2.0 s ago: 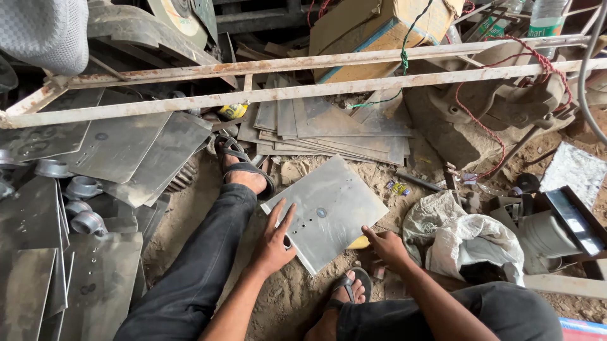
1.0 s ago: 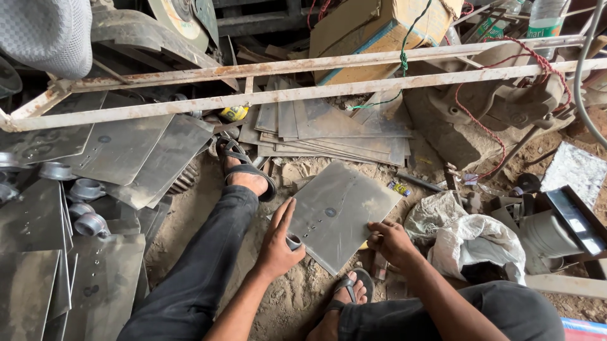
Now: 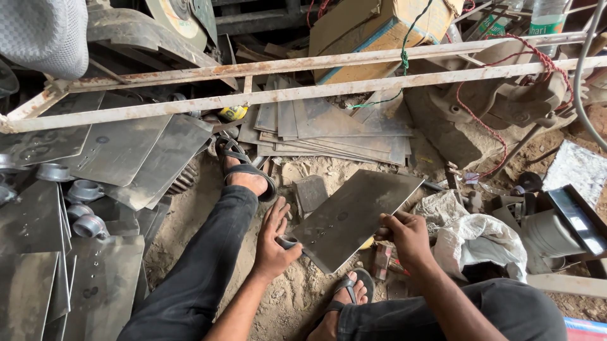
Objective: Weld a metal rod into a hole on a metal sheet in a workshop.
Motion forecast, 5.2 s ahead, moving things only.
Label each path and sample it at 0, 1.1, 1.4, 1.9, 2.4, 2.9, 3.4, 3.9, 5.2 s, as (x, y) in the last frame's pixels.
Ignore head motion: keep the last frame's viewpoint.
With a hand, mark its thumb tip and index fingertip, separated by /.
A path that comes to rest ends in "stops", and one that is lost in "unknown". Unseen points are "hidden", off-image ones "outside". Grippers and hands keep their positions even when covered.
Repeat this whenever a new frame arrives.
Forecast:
metal sheet with holes and ring socket (hoe blade): (353, 218) (356, 215) (354, 207) (331, 201) (332, 199) (325, 191) (323, 188) (318, 189) (324, 187)
left hand: (297, 244)/(281, 199) (298, 240)/(285, 217) (300, 227)/(286, 209) (293, 225)/(279, 210) (296, 227)/(276, 203) (295, 223)/(280, 212) (292, 220)/(272, 202) (276, 206)/(259, 191) outside/(374, 334)
right hand: (384, 215)/(378, 219) (380, 210)/(374, 213) (387, 210)/(382, 217) (362, 216)/(354, 225) (366, 208)/(357, 224) (372, 201)/(362, 198) (381, 211)/(378, 209) (393, 247)/(390, 223) (485, 272)/(484, 259)

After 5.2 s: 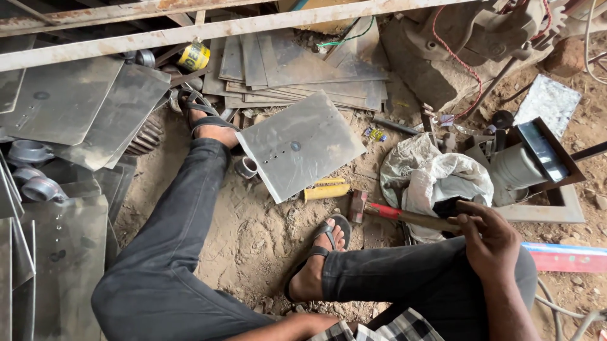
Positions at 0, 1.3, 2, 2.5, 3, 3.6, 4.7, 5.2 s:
small metal-handled hammer: hidden hidden hidden hidden hidden hidden (412, 139) (334, 165)
left hand: (368, 307)/(356, 283) (262, 300)/(262, 265) (283, 191)/(284, 159) (261, 146)/(260, 126) (256, 156)/(257, 139) (254, 163)/(253, 144) (245, 170)/(246, 155) (244, 179)/(243, 164)
right hand: (463, 217)/(463, 205) (501, 212)/(487, 198) (456, 199)/(447, 189) (379, 179)/(382, 174) (417, 189)/(424, 192) (383, 196)/(386, 190) (406, 146)/(407, 125) (340, 180)/(350, 188)

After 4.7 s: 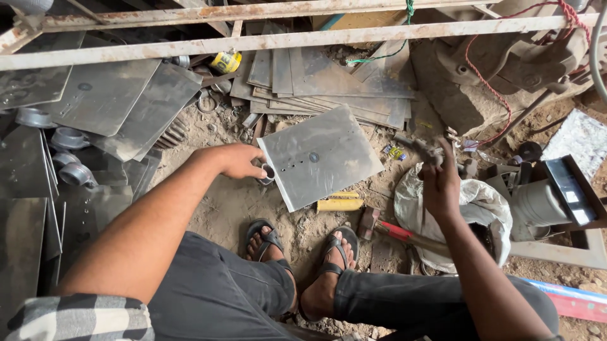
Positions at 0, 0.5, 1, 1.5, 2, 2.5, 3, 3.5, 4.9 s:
metal sheet with holes and ring socket (hoe blade): (320, 156) (316, 158) (321, 159) (325, 161) (332, 158) (334, 159) (332, 158) (335, 156) (336, 155)
small metal-handled hammer: (432, 163) (351, 180) (348, 185) (349, 186) (343, 169) (337, 171) (342, 165) (340, 165) (336, 177)
left hand: (262, 176)/(265, 161) (260, 184)/(261, 169) (267, 197)/(263, 164) (277, 187)/(261, 171) (285, 183)/(270, 166) (286, 184)/(269, 172) stops
right hand: (425, 169)/(429, 148) (355, 197)/(364, 205) (358, 205)/(359, 220) (357, 208)/(359, 222) (357, 192)/(354, 208) (346, 188)/(348, 207) (349, 187)/(350, 200) (346, 185)/(349, 199) (345, 192)/(350, 207)

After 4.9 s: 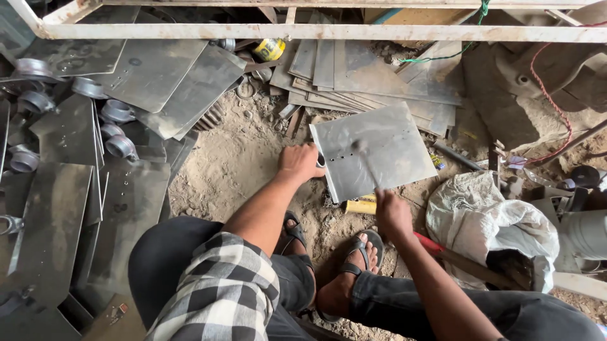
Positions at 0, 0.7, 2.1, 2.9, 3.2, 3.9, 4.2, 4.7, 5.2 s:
small metal-handled hammer: (371, 172) (401, 156) (379, 154) (370, 173) (373, 170) (370, 173) stops
right hand: (379, 188)/(381, 205) (403, 179)/(397, 194) (383, 187)/(384, 170) (377, 197)/(375, 176) (379, 196)/(379, 173) (374, 196)/(373, 175) (372, 195)/(370, 173) (371, 201)/(366, 180) (373, 198)/(370, 174)

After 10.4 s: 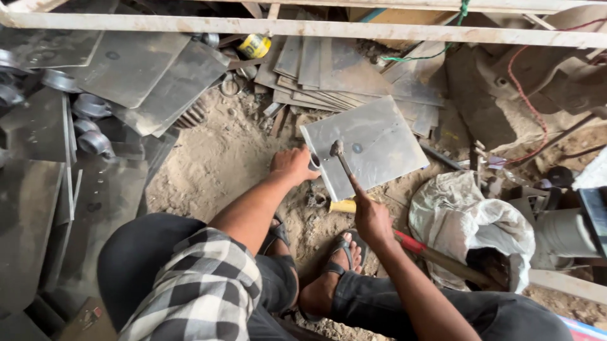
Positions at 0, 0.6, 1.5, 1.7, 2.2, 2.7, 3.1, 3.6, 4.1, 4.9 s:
small metal-handled hammer: (349, 173) (349, 172) (358, 167) (355, 169) (351, 169) (355, 169) (361, 170) (361, 166) (366, 167) (423, 179)
right hand: (358, 200)/(353, 173) (358, 198)/(356, 175) (364, 193)/(363, 169) (362, 195)/(359, 171) (358, 195)/(358, 173) (361, 197)/(362, 175) (366, 198)/(367, 175) (365, 196)/(366, 171) (370, 195)/(373, 173) (417, 200)/(435, 184)

